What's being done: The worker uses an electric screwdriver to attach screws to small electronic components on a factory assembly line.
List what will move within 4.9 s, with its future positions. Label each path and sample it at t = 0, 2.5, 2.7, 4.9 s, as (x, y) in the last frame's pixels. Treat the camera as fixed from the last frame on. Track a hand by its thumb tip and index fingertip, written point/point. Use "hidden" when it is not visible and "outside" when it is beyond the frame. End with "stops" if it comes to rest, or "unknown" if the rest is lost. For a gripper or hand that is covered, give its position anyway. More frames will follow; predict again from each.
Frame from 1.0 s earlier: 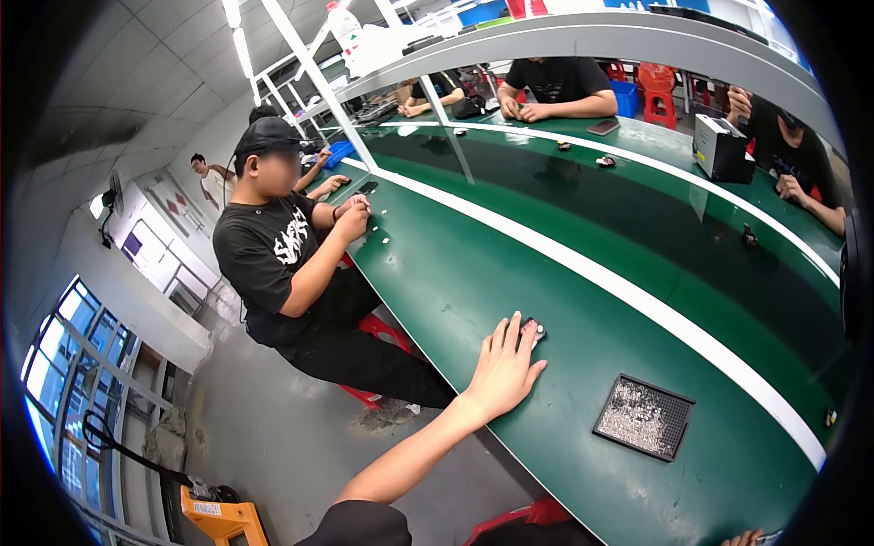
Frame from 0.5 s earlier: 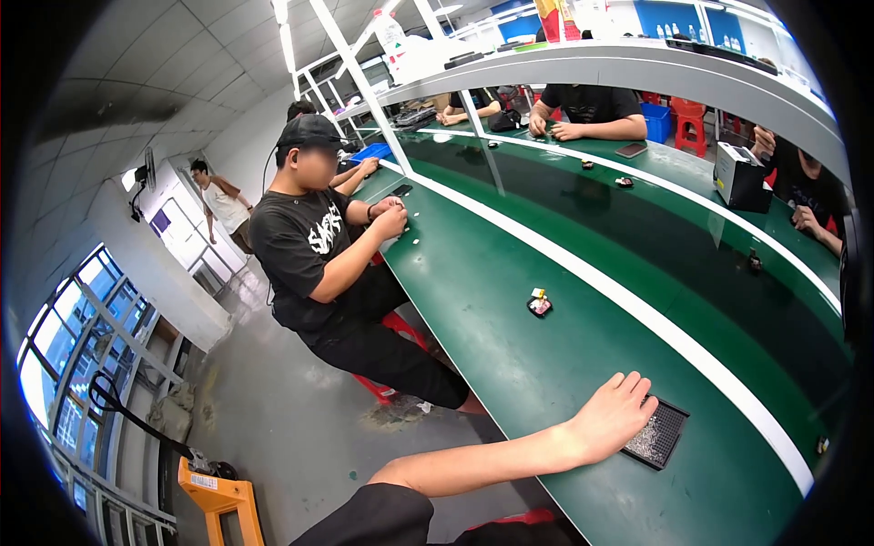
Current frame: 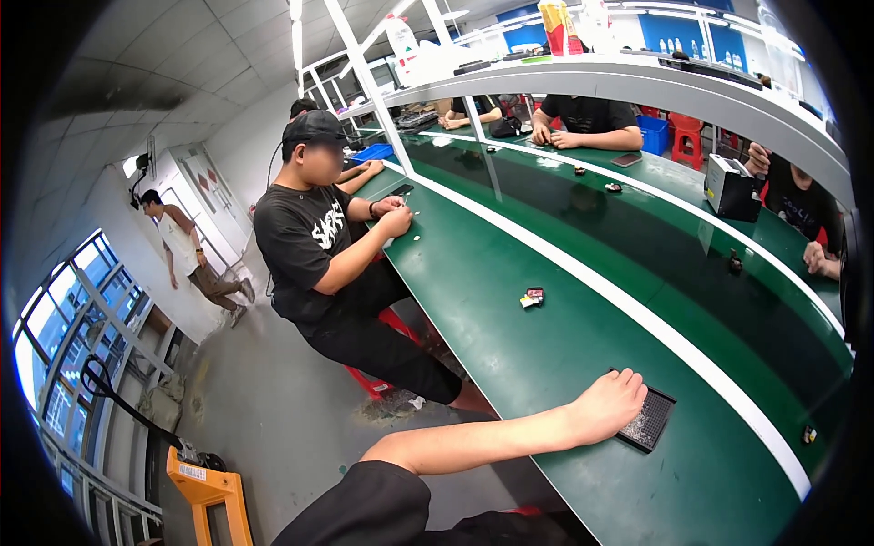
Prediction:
right hand: outside (722, 535)/(713, 541) outside unknown

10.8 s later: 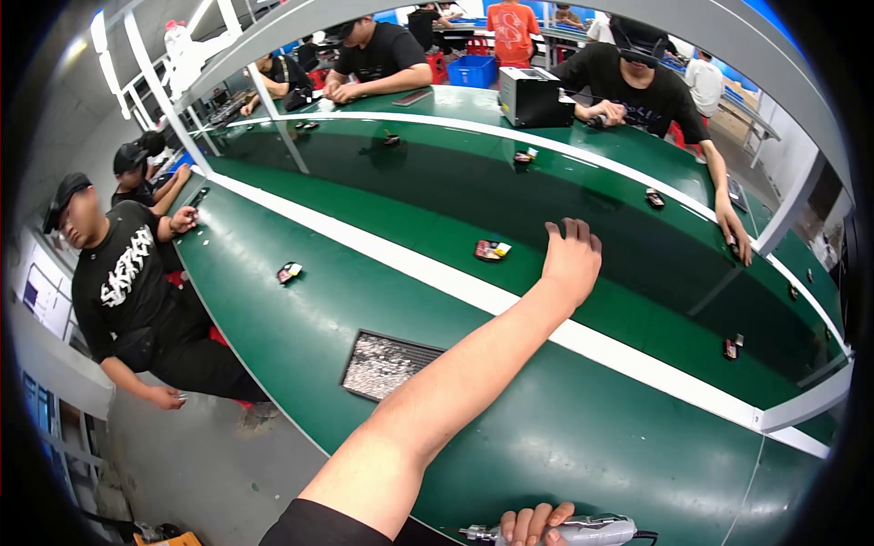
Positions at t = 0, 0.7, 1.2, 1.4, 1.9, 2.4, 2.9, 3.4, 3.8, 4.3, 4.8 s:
grey electric screwdriver: (574, 531) hidden hidden hidden hidden hidden hidden outside outside outside outside
small black electronic component with red board: (492, 251) hidden hidden hidden hidden hidden hidden (504, 523) (500, 534) stops
left hand: (592, 268)/(588, 239) (500, 248)/(497, 237) (529, 486)/(515, 472) (525, 504)/(515, 490) (525, 500)/(518, 489) (532, 507)/(529, 499) (540, 538)/(537, 523) (476, 526)/(492, 518) (476, 532)/(497, 525) (473, 532)/(494, 525) (488, 540)/(489, 531)
right hand: (556, 528)/(558, 519) (564, 512)/(560, 508) unknown

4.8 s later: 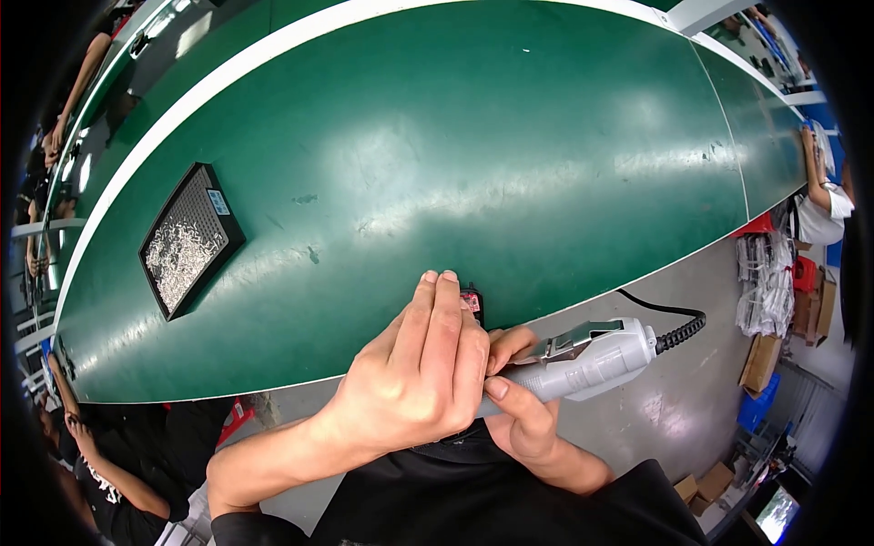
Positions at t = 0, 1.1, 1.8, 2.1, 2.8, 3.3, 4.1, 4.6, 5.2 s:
grey electric screwdriver: (574, 366) (721, 367) (604, 257) (597, 263) (688, 324) (710, 267) (664, 270) stops
small black electronic component with red board: (471, 304) (467, 316) (468, 314) (469, 313) (470, 307) (219, 363) (107, 352) stops
left hand: (460, 325)/(449, 312) (436, 340)/(447, 307) (436, 335)/(445, 303) (438, 335)/(446, 304) (442, 341)/(449, 306) (243, 367)/(217, 343) (158, 263)/(156, 261) (155, 270)/(154, 268) (151, 258)/(143, 258)
right hand: (491, 388)/(496, 365) (718, 392)/(717, 358) (617, 242)/(589, 222) (584, 260)/(567, 239) (521, 354)/(543, 305) (715, 247)/(700, 244) (667, 252)/(658, 248) stops

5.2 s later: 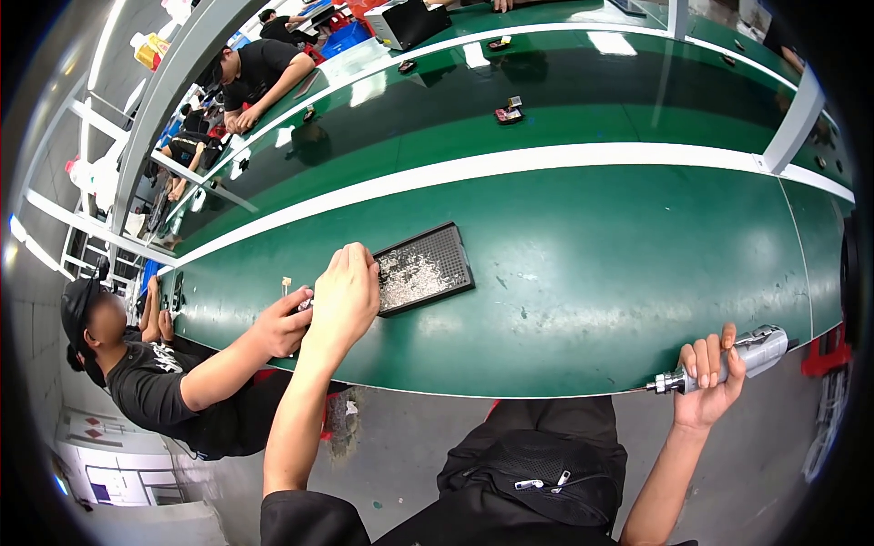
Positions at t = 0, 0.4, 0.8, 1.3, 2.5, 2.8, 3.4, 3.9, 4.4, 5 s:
grey electric screwdriver: (728, 362) (728, 359) (723, 362) (692, 405) (693, 415) (699, 396) (707, 377) (714, 367) (709, 392) (659, 433)
small black electronic component with red board: (509, 112) (509, 112) (509, 112) (509, 112) (509, 112) (509, 112) (509, 112) (474, 92) (601, 357) (599, 344)
left hand: (372, 267)/(365, 263) (368, 272)/(362, 267) (442, 327)/(443, 324) (551, 417)/(567, 429) (573, 431)/(569, 434) (567, 425)/(568, 387) (426, 145)/(409, 133) (452, 141)/(444, 121) (571, 365)/(590, 331) (573, 344)/(578, 333)
right hand: (734, 347)/(730, 345) (734, 346)/(729, 343) (729, 351)/(725, 346) (737, 395)/(731, 377) (726, 413)/(725, 397) (735, 377)/(731, 370) (717, 359)/(710, 361) (710, 364)/(702, 361) (696, 385)/(690, 379) (634, 434)/(630, 430)

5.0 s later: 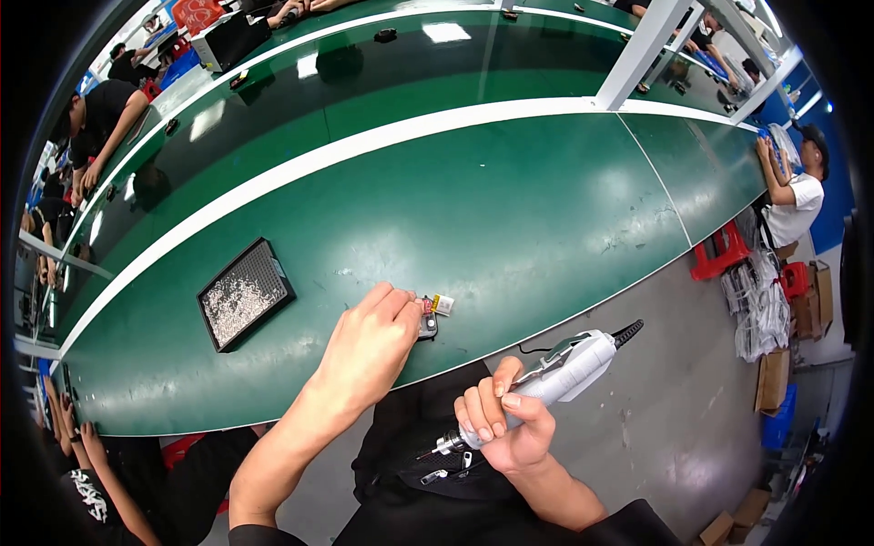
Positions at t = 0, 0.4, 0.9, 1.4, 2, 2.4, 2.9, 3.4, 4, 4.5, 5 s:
grey electric screwdriver: (539, 386) (537, 381) (546, 378) (605, 298) (548, 270) (552, 271) (561, 274) (571, 295) (588, 292) (599, 287) (585, 292)
small black electronic component with red board: (430, 318) (471, 348) (474, 349) (470, 354) (469, 354) (472, 354) (477, 353) (469, 357) (170, 371) (135, 354) (135, 354)
left hand: (415, 326)/(416, 313) (447, 375)/(457, 345) (449, 384)/(460, 345) (445, 386)/(449, 353) (435, 395)/(445, 354) (441, 395)/(448, 356) (447, 393)/(448, 358) (442, 385)/(446, 359) (182, 386)/(158, 376) (219, 308)/(215, 302) (212, 320)/(210, 312)
right hand: (512, 396)/(506, 393) (485, 392)/(483, 385) (489, 392)/(486, 380) (602, 303)/(594, 293) (540, 267)/(524, 262) (539, 274)/(526, 267) (490, 304)/(503, 297) (487, 334)/(490, 318) (589, 271)/(582, 268) (586, 281)/(581, 277) (566, 289)/(561, 282)

